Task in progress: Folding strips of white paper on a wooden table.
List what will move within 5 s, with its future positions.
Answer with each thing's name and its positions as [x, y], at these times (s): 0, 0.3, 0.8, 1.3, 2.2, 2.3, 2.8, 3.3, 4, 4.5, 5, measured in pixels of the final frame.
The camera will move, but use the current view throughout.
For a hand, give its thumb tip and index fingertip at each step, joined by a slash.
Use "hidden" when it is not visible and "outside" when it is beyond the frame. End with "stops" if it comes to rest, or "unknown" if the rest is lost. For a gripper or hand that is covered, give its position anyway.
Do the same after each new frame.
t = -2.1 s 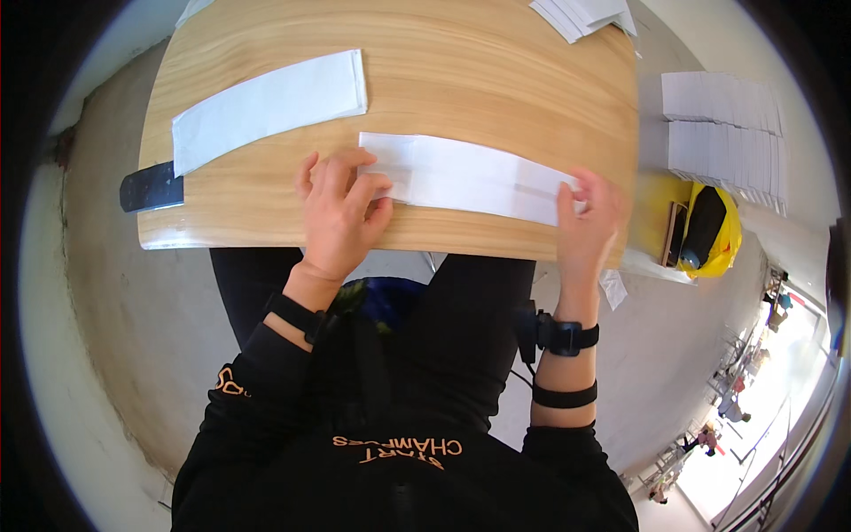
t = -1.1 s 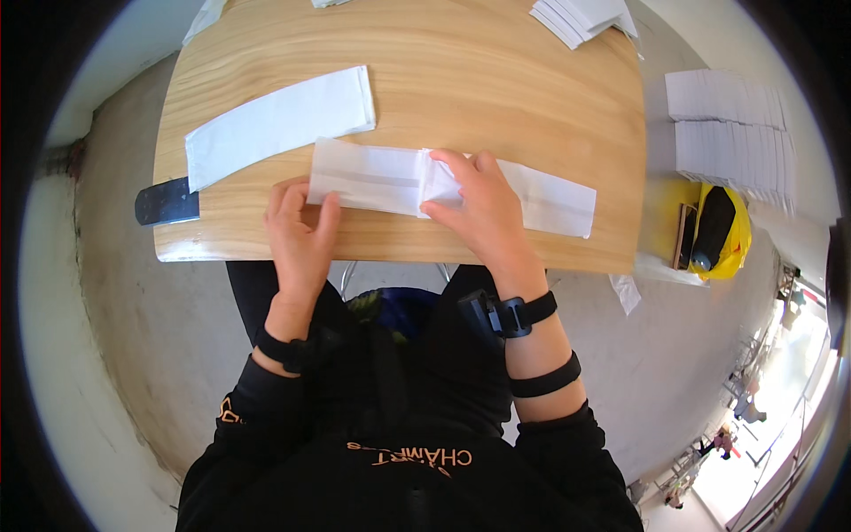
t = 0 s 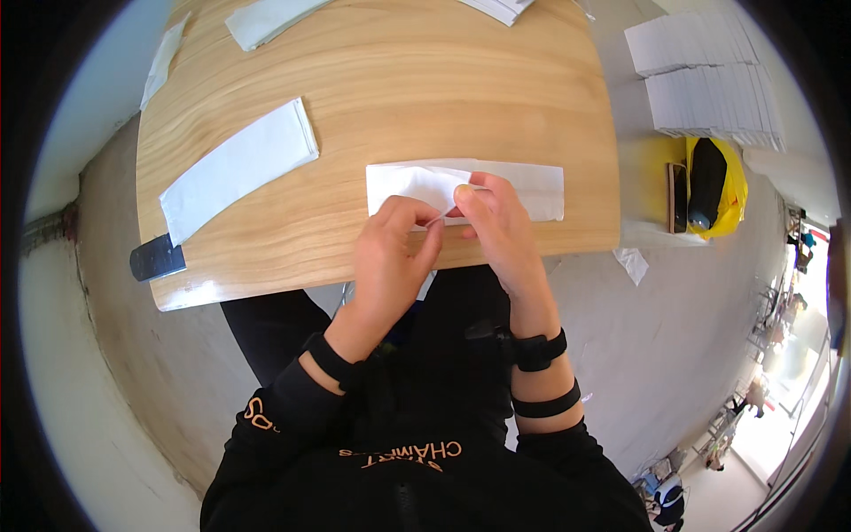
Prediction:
white paper strip: [237, 164] [237, 164] [237, 164] [237, 164] [237, 164] [237, 164] [230, 168] [293, 198] [305, 211] [306, 214] [312, 213]
left hand: [435, 225]/[431, 218] [425, 247]/[422, 231] [412, 243]/[398, 176] unknown
right hand: [454, 193]/[461, 178] [474, 186]/[494, 163] [477, 186]/[491, 162] [478, 190]/[482, 162] [496, 200]/[505, 163] [505, 200]/[513, 170] [441, 224]/[441, 200] [367, 235]/[369, 215] [391, 239]/[391, 229] [394, 242]/[393, 234] [413, 232]/[414, 226]

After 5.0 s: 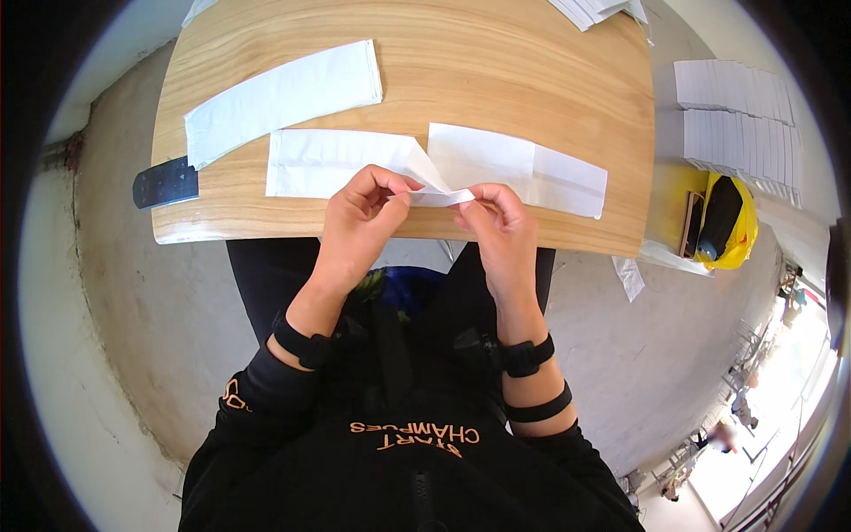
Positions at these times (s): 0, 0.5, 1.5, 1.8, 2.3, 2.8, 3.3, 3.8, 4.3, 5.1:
white paper strip: [521, 169] [521, 169] [521, 169] [521, 169] [521, 169] [521, 169] [521, 169] [521, 169] [521, 169] [551, 178]
white paper strip: [356, 160] [363, 163] [356, 162] [358, 161] [380, 169] [425, 156] [431, 157] [430, 159] [403, 155] [408, 158]
left hand: [406, 196]/[404, 195] [428, 211]/[423, 196] [420, 191]/[417, 184] [411, 188]/[411, 182] [313, 165]/[321, 163] [344, 152]/[352, 150] unknown
right hand: [462, 199]/[463, 194] [450, 201]/[455, 195] [447, 214]/[456, 186] [453, 212]/[459, 188] [468, 207]/[472, 189] [514, 185]/[519, 180] [523, 189]/[539, 172] [468, 172]/[477, 156] [462, 172]/[476, 154] [579, 204]/[605, 198]

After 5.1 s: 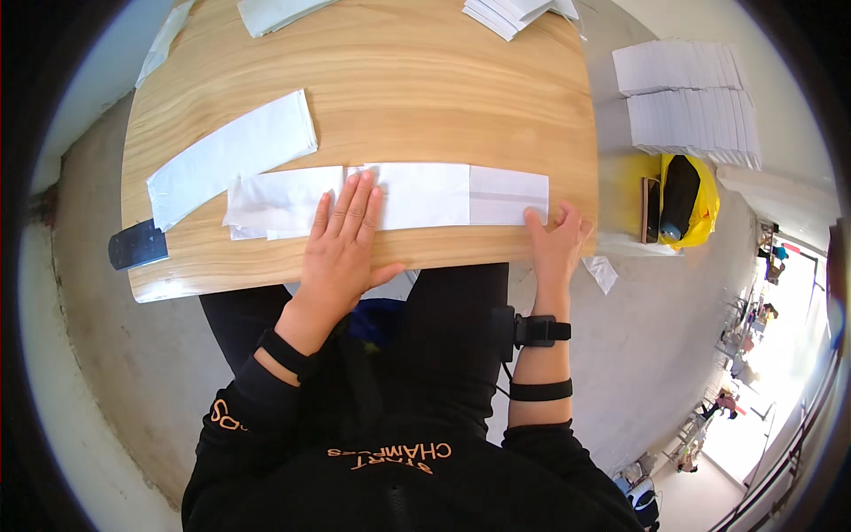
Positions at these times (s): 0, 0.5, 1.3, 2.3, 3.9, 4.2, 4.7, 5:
white paper strip: [492, 194] [498, 196] [423, 193] [425, 195] [442, 188] [442, 188] [442, 188] hidden
white paper strip: [351, 198] [353, 198] [331, 198] [334, 201] [318, 197] [324, 198] [353, 192] [404, 194]
left hand: [398, 268]/[377, 186] [396, 265]/[376, 186] [386, 213]/[383, 189] [432, 251]/[416, 176] [243, 249]/[213, 231] [251, 228]/[236, 227] [378, 238]/[365, 196] [336, 228]/[293, 177]
right hand: [527, 213]/[553, 203] [532, 204]/[534, 201] [437, 209]/[446, 192] [463, 203]/[463, 178] [347, 205]/[341, 186] [344, 206]/[339, 186] [383, 204]/[378, 192] [500, 193]/[493, 173]

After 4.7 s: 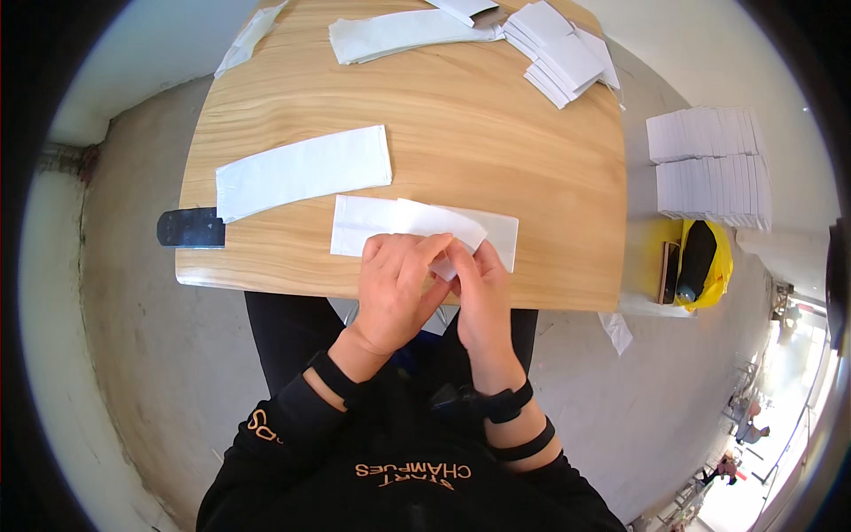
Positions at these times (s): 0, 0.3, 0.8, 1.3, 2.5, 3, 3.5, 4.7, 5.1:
white paper strip: [425, 226] [469, 236] [497, 240] [489, 241] [467, 237] [499, 236] [500, 241] [507, 242] [510, 242]
left hand: [439, 270]/[440, 232] [396, 256]/[372, 202] [393, 257]/[396, 242] [399, 260]/[405, 249] [365, 241]/[358, 237] [474, 262]/[472, 250] [419, 268]/[416, 236] [452, 291]/[439, 217] [370, 191]/[365, 172]
right hand: [450, 242]/[444, 230] [547, 246]/[542, 229] [584, 248]/[579, 235] [574, 254]/[584, 242] [440, 255]/[447, 218] [498, 234]/[494, 224] [509, 240]/[524, 220] [511, 263]/[514, 229] [518, 256]/[525, 229]

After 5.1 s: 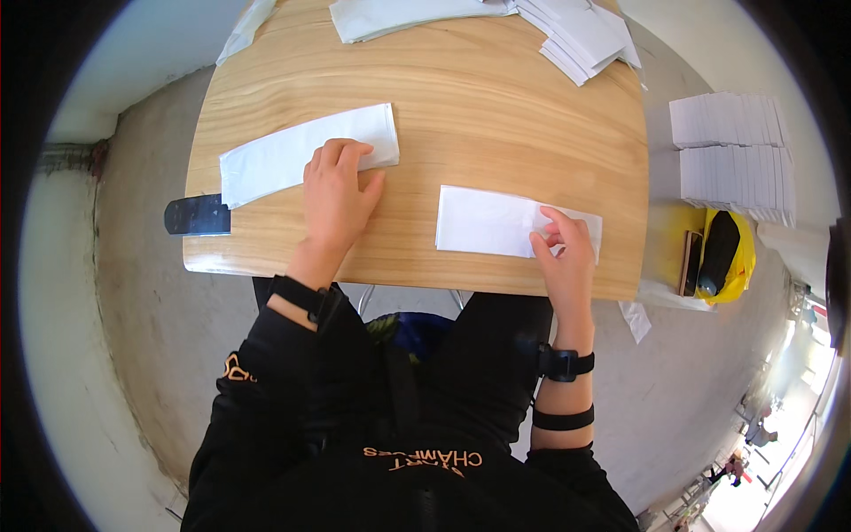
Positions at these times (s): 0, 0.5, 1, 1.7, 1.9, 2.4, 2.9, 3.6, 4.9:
white paper strip: [303, 149] [304, 149] [320, 175] [358, 200] [359, 201] [361, 202] [361, 206] [370, 211] [371, 214]
left hand: [375, 173]/[369, 153] [367, 160]/[364, 158] [382, 213]/[378, 211] [407, 245]/[406, 243] [415, 253]/[412, 250] [406, 250]/[402, 247] [393, 248]/[391, 248] [403, 253]/[405, 240] [412, 248]/[410, 246]
right hand: [532, 240]/[539, 212] [489, 248]/[490, 227] [412, 238]/[416, 222] [427, 249]/[432, 243] [425, 255]/[431, 250] [444, 254]/[447, 247] [462, 255]/[464, 250] [444, 245]/[449, 240] [431, 260]/[443, 243]

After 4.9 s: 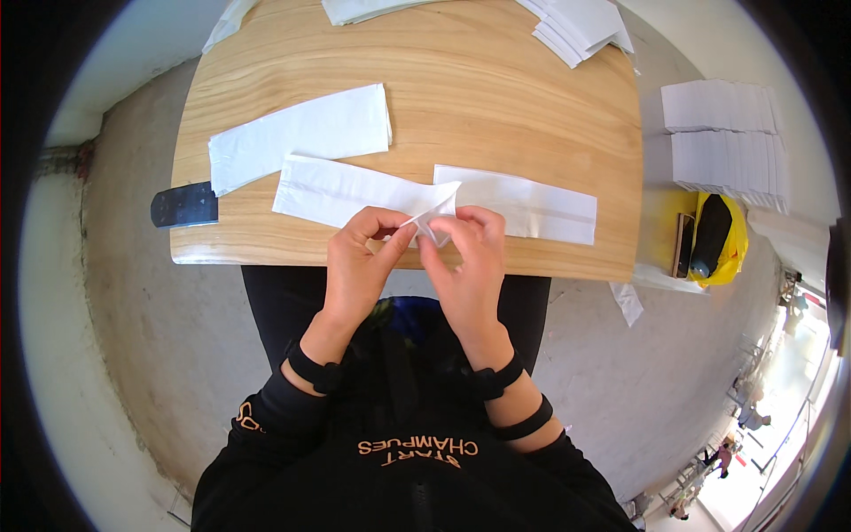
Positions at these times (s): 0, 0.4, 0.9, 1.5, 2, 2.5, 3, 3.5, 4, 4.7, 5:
white paper strip: [366, 194] [370, 201] [387, 220] [393, 217] [395, 220] [395, 219] [393, 219] [395, 217] [444, 197] [431, 197] [429, 196]
left hand: [408, 228]/[406, 226] [379, 219]/[379, 216] [356, 206]/[357, 206] [354, 204]/[353, 205] [354, 206]/[356, 207] [358, 207]/[358, 208] [357, 208]/[358, 208] [357, 207]/[358, 208] [398, 185]/[399, 182] [327, 191]/[333, 182] [325, 186]/[332, 177]
right hand: [428, 240]/[440, 223] [454, 233]/[456, 224] [470, 259]/[469, 248] [477, 250]/[484, 232] [484, 251]/[488, 243] [467, 257]/[477, 246] [499, 242]/[513, 233] [473, 244]/[480, 243] [513, 222]/[522, 215] [515, 223]/[528, 212] [527, 230]/[539, 215]

